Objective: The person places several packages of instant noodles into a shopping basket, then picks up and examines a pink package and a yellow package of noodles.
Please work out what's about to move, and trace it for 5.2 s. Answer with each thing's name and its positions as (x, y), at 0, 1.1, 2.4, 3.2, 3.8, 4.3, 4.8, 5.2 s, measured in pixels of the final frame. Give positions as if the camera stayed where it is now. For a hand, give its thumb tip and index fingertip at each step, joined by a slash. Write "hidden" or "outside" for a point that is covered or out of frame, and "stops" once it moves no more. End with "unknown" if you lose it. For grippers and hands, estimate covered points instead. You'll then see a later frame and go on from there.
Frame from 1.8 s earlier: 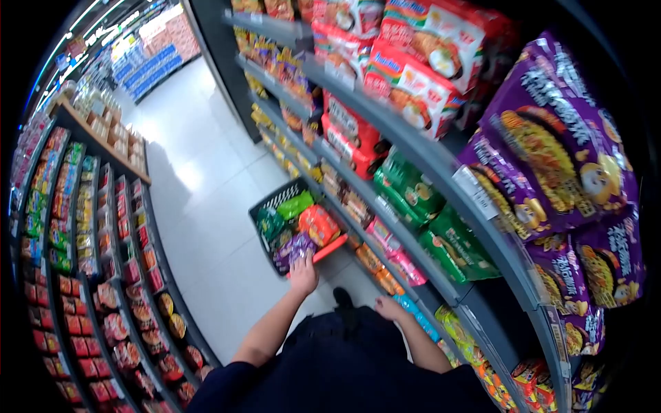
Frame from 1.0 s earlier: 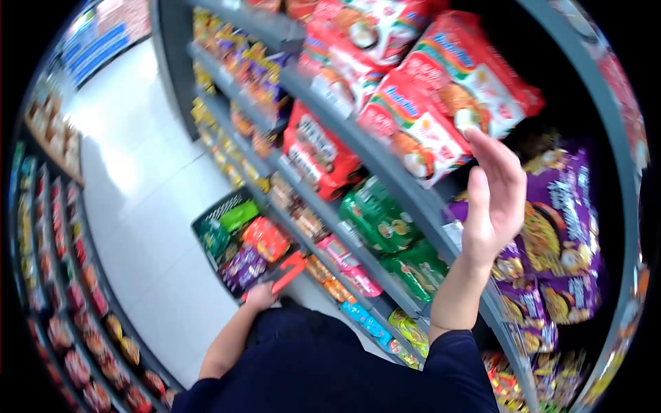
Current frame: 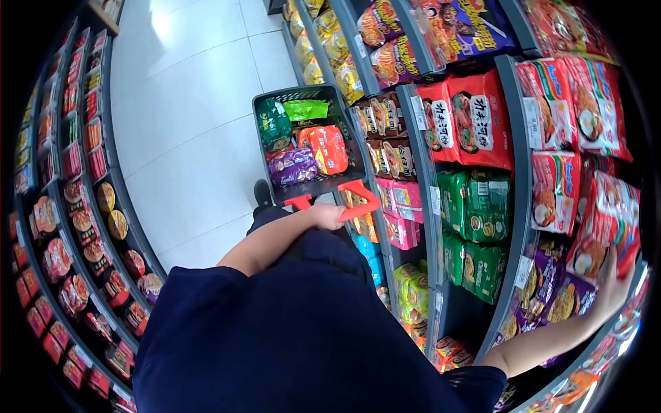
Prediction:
red and white Indomie noodle pack: (605, 229) (316, 120) (321, 144) (301, 116) (272, 127) stops
dark green noodle pack: (274, 124) (274, 124) (275, 123) (281, 174) (286, 173) (283, 172) (283, 123) (275, 119)
left hand: (343, 226)/(339, 216) (298, 161)/(300, 163) (273, 124)/(269, 120) (288, 188)/(282, 185) (302, 198)/(292, 186) (298, 192)/(288, 181) (282, 130)/(274, 121) (272, 120)/(266, 114)
right hand: (613, 253)/(624, 252) (323, 116)/(332, 105) (333, 141)/(337, 129) (301, 108)/(306, 98) (282, 128)/(282, 113) (274, 144)/(272, 135) (315, 135)/(312, 129) (320, 144)/(317, 138)

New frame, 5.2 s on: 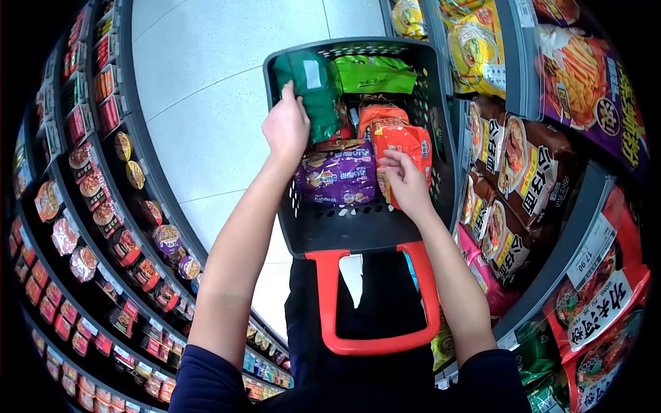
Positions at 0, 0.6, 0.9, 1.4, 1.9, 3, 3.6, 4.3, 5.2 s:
dark green noodle pack: (310, 95) (322, 93) (390, 84) (422, 81) (423, 78) (412, 82) stops
red noodle pack with black lettering: (601, 367) (601, 367) (601, 367) (601, 367) (601, 367) (601, 367) (601, 367) hidden (320, 115)
left hand: (300, 100)/(290, 86) (326, 103)/(319, 90) (392, 102)/(393, 84) (436, 84)/(436, 73) (436, 87)/(437, 75) (341, 321)/(352, 308) (365, 365)/(376, 331) (287, 300)/(289, 269) (255, 310)/(263, 306)
right hand: (386, 169)/(384, 154) (385, 194)/(383, 180) (389, 206)/(387, 191) (388, 208)/(386, 195) (394, 214)/(391, 199) (423, 235)/(420, 225) (484, 350)/(491, 337) unknown

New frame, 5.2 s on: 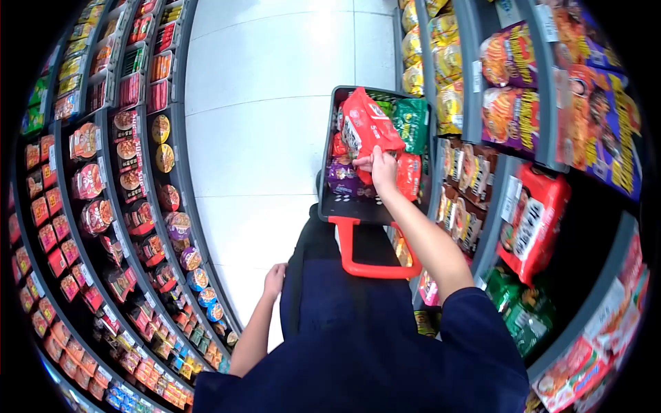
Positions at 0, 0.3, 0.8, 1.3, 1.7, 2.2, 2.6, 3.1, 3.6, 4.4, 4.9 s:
red noodle pack with black lettering: (370, 129) (359, 119) (358, 115) stops
left hand: (283, 265)/(287, 267) (297, 284)/(301, 285) (329, 247)/(333, 243) (378, 262)/(378, 244) (370, 257)/(364, 260) (273, 218)/(275, 215) (275, 229)/(273, 227) (299, 188)/(298, 195) (289, 203)/(289, 210) (236, 237)/(238, 236) (313, 205)/(317, 202)
right hand: (377, 145)/(365, 158) (356, 113)/(348, 120) (352, 140)/(360, 120) (382, 114)/(383, 105) (425, 221)/(420, 216) (410, 257)/(421, 248) (440, 267)/(459, 261) (472, 305)/(487, 303) (454, 291)/(470, 285) (433, 292)/(441, 284) (430, 307)/(425, 304)

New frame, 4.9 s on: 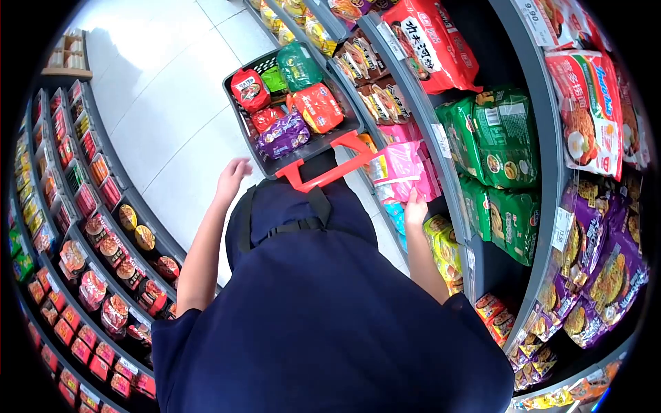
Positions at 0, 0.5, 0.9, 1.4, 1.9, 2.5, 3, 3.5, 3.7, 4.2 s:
pink noodle pack: (403, 172) (394, 184) (287, 135) (246, 158) (232, 179) (211, 138) (254, 159) (247, 171) stops
left hand: (243, 163)/(248, 160) (327, 113)/(353, 132) (237, 143)/(260, 133) (224, 168)/(194, 154) (176, 232)/(179, 167) (179, 182)/(200, 158) (199, 179)/(227, 164) (210, 197)/(217, 174) (211, 196)/(218, 173) (206, 192)/(219, 172)
right hand: (414, 187)/(411, 191) (441, 197)/(435, 193) (359, 128)/(339, 121) (282, 130)/(283, 133) (282, 125)/(269, 121) (304, 112)/(280, 111) (299, 114)/(281, 125) (278, 162)/(281, 131) (279, 163)/(281, 130) (287, 165)/(282, 136)

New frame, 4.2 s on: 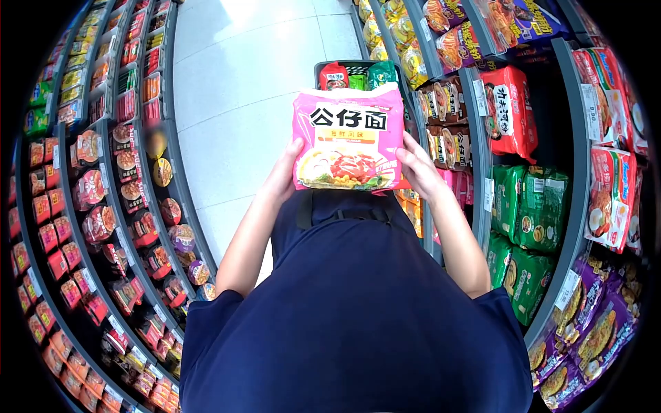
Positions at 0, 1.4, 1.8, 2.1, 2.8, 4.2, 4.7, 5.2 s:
pink noodle pack: (348, 139) (370, 93) (352, 95) (349, 113) (352, 107) (344, 108) stops
left hand: (301, 137)/(310, 131) (263, 206)/(261, 210) (268, 242)/(268, 244) (288, 200)/(290, 196) (329, 108)/(329, 106) (384, 160)/(384, 157) (396, 183)/(393, 179) (307, 161)/(312, 162)
right hand: (396, 149)/(388, 128) (372, 91)/(379, 83) (365, 94)/(365, 88) (361, 129)/(357, 124) (360, 111)/(361, 103) (370, 117)/(367, 103) (459, 171)/(459, 173) (463, 169)/(457, 171)

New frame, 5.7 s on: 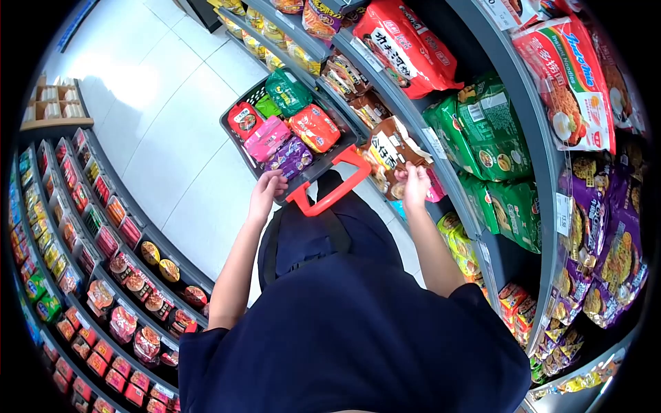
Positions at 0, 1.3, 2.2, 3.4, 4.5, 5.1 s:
brown noodle pack: (395, 156) (297, 178) (258, 169) (278, 109) (263, 155) (263, 155)
left hand: (275, 177)/(281, 172) (249, 162)/(281, 151) (230, 169)/(253, 147) (294, 255)/(295, 253) (314, 198)/(314, 199) (304, 186)/(300, 184)
right hand: (409, 163)/(408, 171) (310, 131)/(319, 123) (263, 108)/(274, 118) (287, 105)/(293, 99) (314, 171)/(310, 170) (330, 167)/(328, 159)

